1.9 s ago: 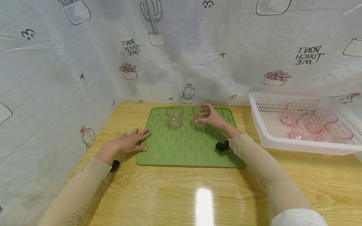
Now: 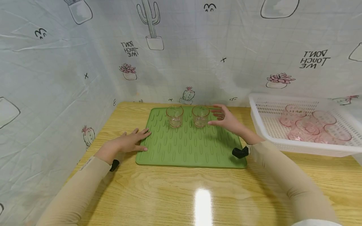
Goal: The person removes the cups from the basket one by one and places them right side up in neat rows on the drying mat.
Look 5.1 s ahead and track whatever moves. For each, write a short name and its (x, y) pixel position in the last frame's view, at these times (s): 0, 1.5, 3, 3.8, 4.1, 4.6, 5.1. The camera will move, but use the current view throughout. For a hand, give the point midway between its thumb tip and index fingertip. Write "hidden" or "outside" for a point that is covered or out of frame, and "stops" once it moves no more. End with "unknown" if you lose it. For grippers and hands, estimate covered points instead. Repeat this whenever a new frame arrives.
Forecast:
right hand: (209, 114) (266, 108) (305, 120) (307, 126) (308, 127) unknown

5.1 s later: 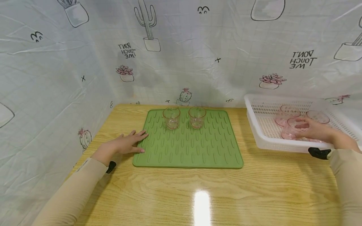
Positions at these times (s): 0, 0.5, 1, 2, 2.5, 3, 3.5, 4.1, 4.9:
clear pink glass cup: (293, 129) (293, 128) (290, 126) (285, 121) (282, 116) (276, 112) (268, 108) (251, 107) (234, 109)
right hand: (295, 127) (293, 126) (291, 124) (282, 119) (278, 113) (271, 109) (264, 104) (246, 104) (228, 105)

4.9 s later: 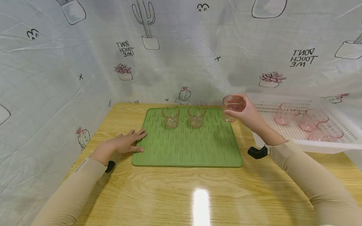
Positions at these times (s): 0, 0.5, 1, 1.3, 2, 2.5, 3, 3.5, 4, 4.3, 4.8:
clear pink glass cup: (233, 108) (225, 111) (221, 113) (221, 113) (220, 116) stops
right hand: (227, 103) (221, 105) (218, 108) (217, 109) (217, 111) (218, 110) (218, 111) (219, 112) stops

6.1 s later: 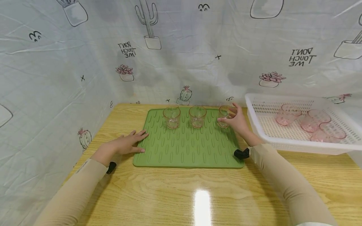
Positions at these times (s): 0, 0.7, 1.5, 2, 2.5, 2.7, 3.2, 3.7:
right hand: (225, 110) (230, 105) (225, 108) (240, 106) (255, 110) (263, 112) (281, 120) (303, 121)

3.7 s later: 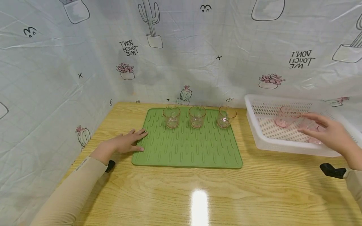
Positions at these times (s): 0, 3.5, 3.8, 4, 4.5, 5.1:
clear pink glass cup: hidden hidden (315, 134) (311, 132) (306, 128) (302, 120)

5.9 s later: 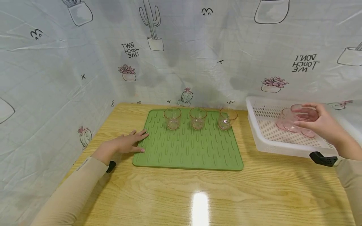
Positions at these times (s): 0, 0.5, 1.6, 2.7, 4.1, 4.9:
clear pink glass cup: (299, 119) (291, 115) (261, 110) (226, 117) (186, 132) (171, 138)
right hand: (298, 114) (288, 112) (256, 105) (220, 114) (180, 130) (166, 135)

